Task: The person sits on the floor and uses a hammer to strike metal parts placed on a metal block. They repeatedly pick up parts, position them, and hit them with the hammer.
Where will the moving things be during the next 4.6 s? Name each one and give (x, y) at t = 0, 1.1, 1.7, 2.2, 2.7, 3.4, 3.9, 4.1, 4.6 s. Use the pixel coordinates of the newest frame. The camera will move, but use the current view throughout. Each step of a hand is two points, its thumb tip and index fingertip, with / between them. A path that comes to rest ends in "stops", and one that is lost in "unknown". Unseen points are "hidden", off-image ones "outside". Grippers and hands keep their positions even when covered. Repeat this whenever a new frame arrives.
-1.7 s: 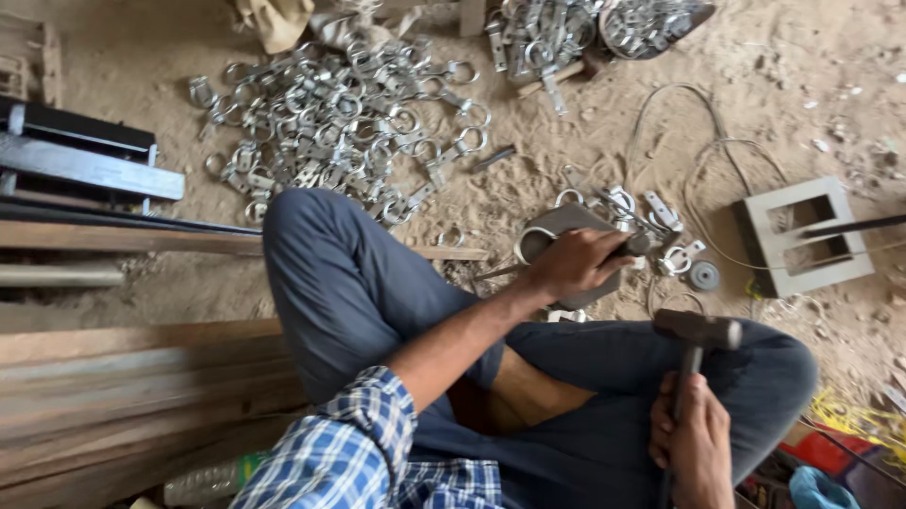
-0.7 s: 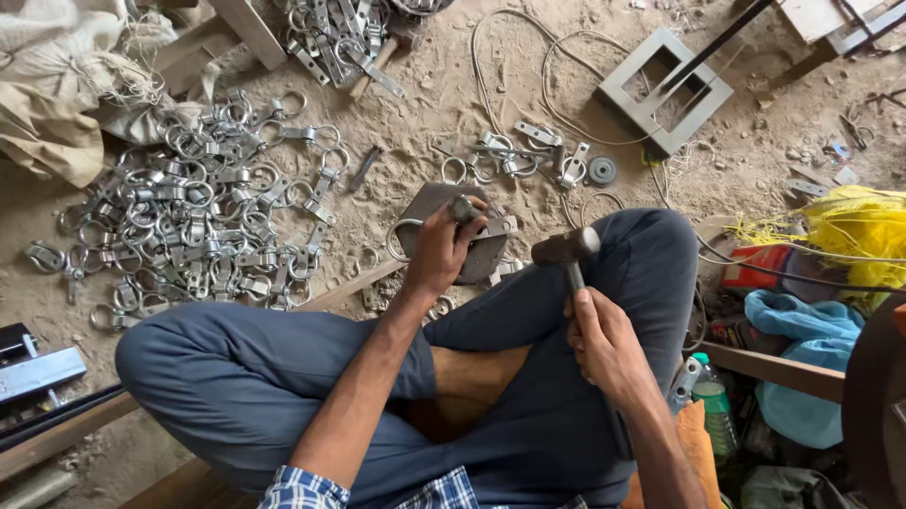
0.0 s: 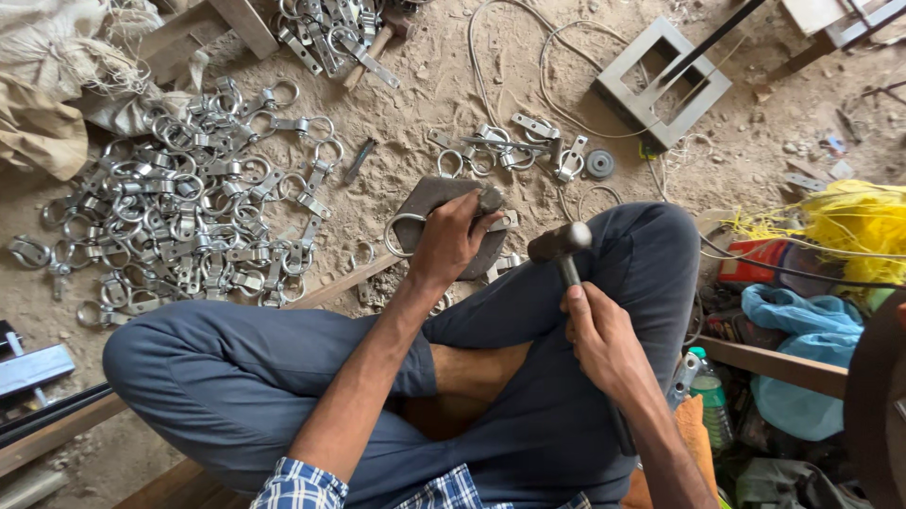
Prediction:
hammer with dark handle: (575, 286) (615, 310) (604, 293) (571, 321) (562, 297) (549, 295) (748, 278) (520, 291) (625, 277)
steel punch: (486, 206) (448, 214) (469, 221) (496, 245) (492, 247) (495, 225) (496, 243) (490, 248) (507, 226)
metal ring with strap bracket: (429, 230) (447, 231) (427, 225) (435, 246) (440, 238) (429, 228) (434, 242) (433, 245) (446, 224)
left hand: (500, 216)/(486, 200) (473, 221)/(472, 209) (491, 228)/(484, 215) (503, 250)/(492, 231) (498, 258)/(498, 234) (501, 240)/(493, 212) (503, 256)/(495, 224) (505, 255)/(500, 228) (513, 242)/(506, 216)
right hand: (571, 290)/(563, 316) (620, 313)/(598, 336) (609, 300)/(587, 325) (567, 343)/(560, 361) (565, 314)/(565, 314) (547, 321)/(539, 333) (733, 256)/(690, 291) (516, 318)/(525, 331) (631, 302)/(616, 312)

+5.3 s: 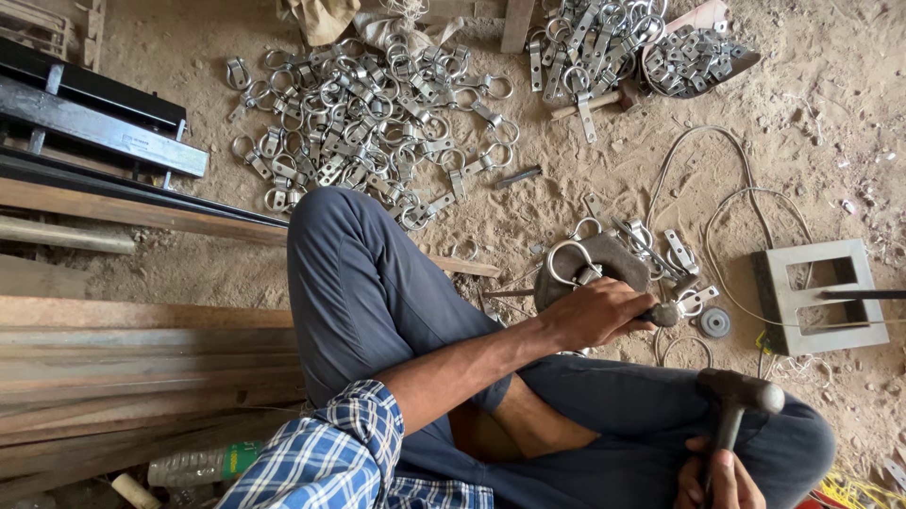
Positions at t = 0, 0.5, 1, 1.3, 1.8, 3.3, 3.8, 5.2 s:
hammer with dark handle: (729, 427) (724, 426) (720, 423) (723, 426) (736, 423) (737, 455) (735, 450) (735, 445)
steel punch: (650, 312) (653, 319) (657, 315) (657, 316) (663, 299) (625, 281) stops
metal ring with strap bracket: (589, 276) (587, 276) (586, 274) (588, 274) (597, 270) (620, 294) (605, 285) (610, 294)
left hand: (650, 332)/(645, 312) (652, 333)/(657, 313) (654, 329)/(660, 306) (654, 329)/(661, 307) (661, 318)/(664, 296) (649, 299)/(650, 287) (650, 304)/(650, 294) (651, 301)/(643, 293)
right hand: (728, 457)/(693, 446) (722, 456)/(691, 443) (719, 452)/(687, 443) (721, 454)/(689, 444) (721, 441)/(694, 443) (742, 471)/(692, 465) (741, 466)/(688, 460) (759, 470)/(691, 466)

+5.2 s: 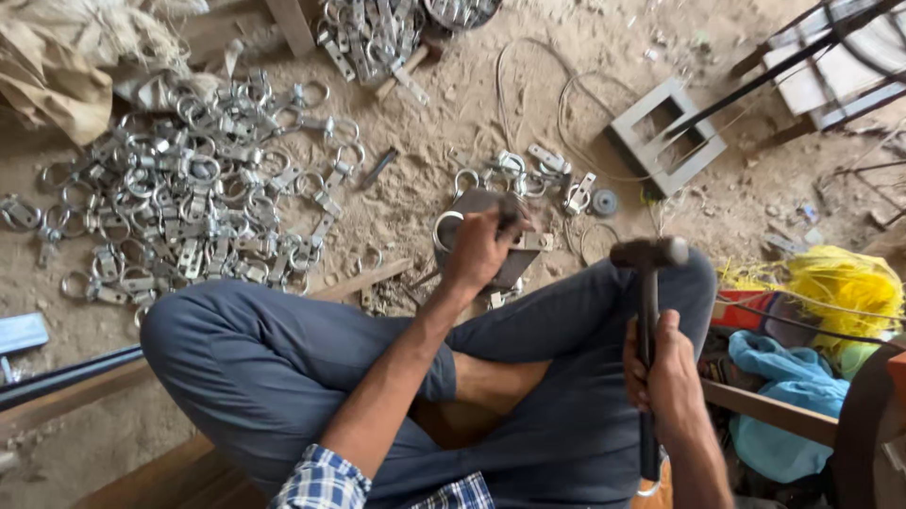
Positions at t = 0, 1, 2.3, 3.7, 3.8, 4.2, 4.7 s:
hammer with dark handle: (648, 301) (619, 295) (632, 325) stops
steel punch: (505, 219) (517, 244) (538, 299) (562, 474) stops
metal ring with strap bracket: (493, 238) (469, 229) (482, 243) (486, 234) (485, 235) (478, 248) (492, 242)
left hand: (528, 223)/(520, 218) (524, 250)/(524, 225) (543, 335)/(530, 308) (436, 231)/(435, 226) (435, 233)/(431, 226) (426, 231)/(417, 229) (441, 223)/(423, 220)
right hand: (672, 311)/(628, 338) (626, 308)/(601, 333) (654, 336)/(617, 364) stops

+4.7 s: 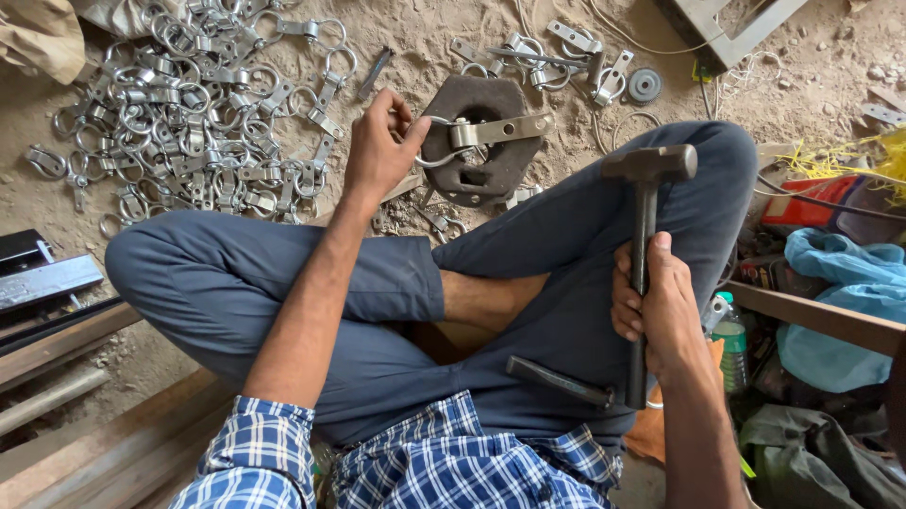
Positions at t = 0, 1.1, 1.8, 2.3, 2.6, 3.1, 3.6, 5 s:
hammer with dark handle: (644, 223) (643, 220) (633, 220) (625, 242) (619, 234) (620, 212) (593, 231) (615, 202)
steel punch: (559, 380) (505, 227) (477, 128) (496, 139) (502, 133) (506, 128) (512, 143) (521, 118)
metal ring with strap bracket: (477, 134) (479, 129) (478, 106) (479, 88) (489, 83) (483, 99) (443, 136) (443, 132)
left hand: (426, 119)/(405, 118) (511, 258)/(511, 234) (498, 121)/(496, 96) (506, 116)/(513, 80) (509, 108)/(520, 77) (517, 115)/(523, 82) (506, 142)/(508, 107) (504, 152)/(501, 112)
right hand: (666, 233)/(625, 271) (666, 232)/(620, 272) (653, 227)/(614, 263) (646, 250)/(611, 287) (648, 240)/(607, 274) (646, 219)/(605, 262) (589, 258)/(576, 263) (626, 247)/(599, 250)

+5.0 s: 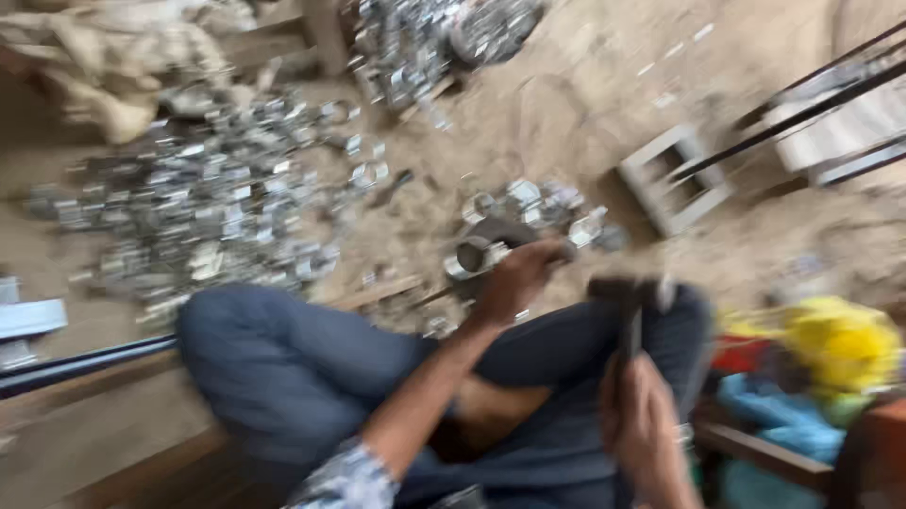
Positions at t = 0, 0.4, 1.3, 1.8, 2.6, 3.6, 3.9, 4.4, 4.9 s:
hammer with dark handle: (630, 339) (640, 420) (636, 410) (631, 409) (630, 405) (803, 491) (592, 324) (676, 423) (681, 406)
steel punch: (552, 257) (505, 251) (520, 263) (520, 261) (526, 261) (535, 277) (539, 289) (513, 258) (521, 261)
metal ring with strap bracket: (493, 254) (501, 272) (505, 261) (511, 259) (510, 256) (481, 271) (480, 283) (506, 264) (512, 255)
left hand: (539, 281)/(545, 251) (516, 259)/(520, 246) (530, 270)/(533, 257) (531, 268)/(533, 253) (540, 268)/(540, 251) (535, 283)/(538, 257) (542, 293)/(545, 265) (528, 267)/(530, 252) (541, 268)/(542, 254)
right hand: (638, 378)/(614, 377) (649, 442)/(615, 457) (653, 422)/(619, 449) (649, 422)/(614, 449) (649, 420)/(615, 447) (811, 439)/(800, 437) (591, 337)/(581, 348) (682, 445)/(640, 453) (693, 427)/(649, 439)

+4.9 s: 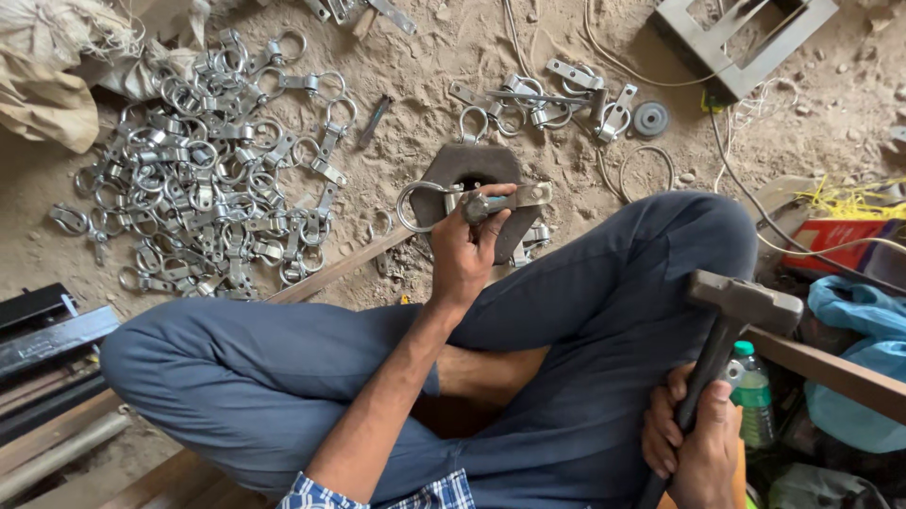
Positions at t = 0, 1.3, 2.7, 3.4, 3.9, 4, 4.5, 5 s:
hammer with dark handle: (715, 353) (572, 285) (641, 371) (663, 341) (642, 354) (640, 362) (643, 355) (637, 361)
steel punch: (481, 206) (513, 231) (567, 151) (525, 101) (440, 229) (456, 233) (466, 227) (485, 225)
metal ring with strap bracket: (467, 202) (444, 234) (493, 197) (489, 211) (433, 241) (440, 237) (450, 225) (445, 226)
left hand: (508, 210)/(508, 189) (516, 242)/(512, 214) (565, 158)/(542, 168) (516, 139)/(521, 123) (465, 251)/(464, 226) (478, 253)/(477, 227) (494, 236)/(492, 216) (502, 236)/(497, 211)
right hand: (729, 383)/(674, 395) (564, 366)/(574, 365) (646, 403)/(617, 422) (674, 377)/(642, 388) (649, 396)/(624, 415) (644, 395)/(617, 417) (648, 388)/(623, 412) (645, 392)/(614, 407)

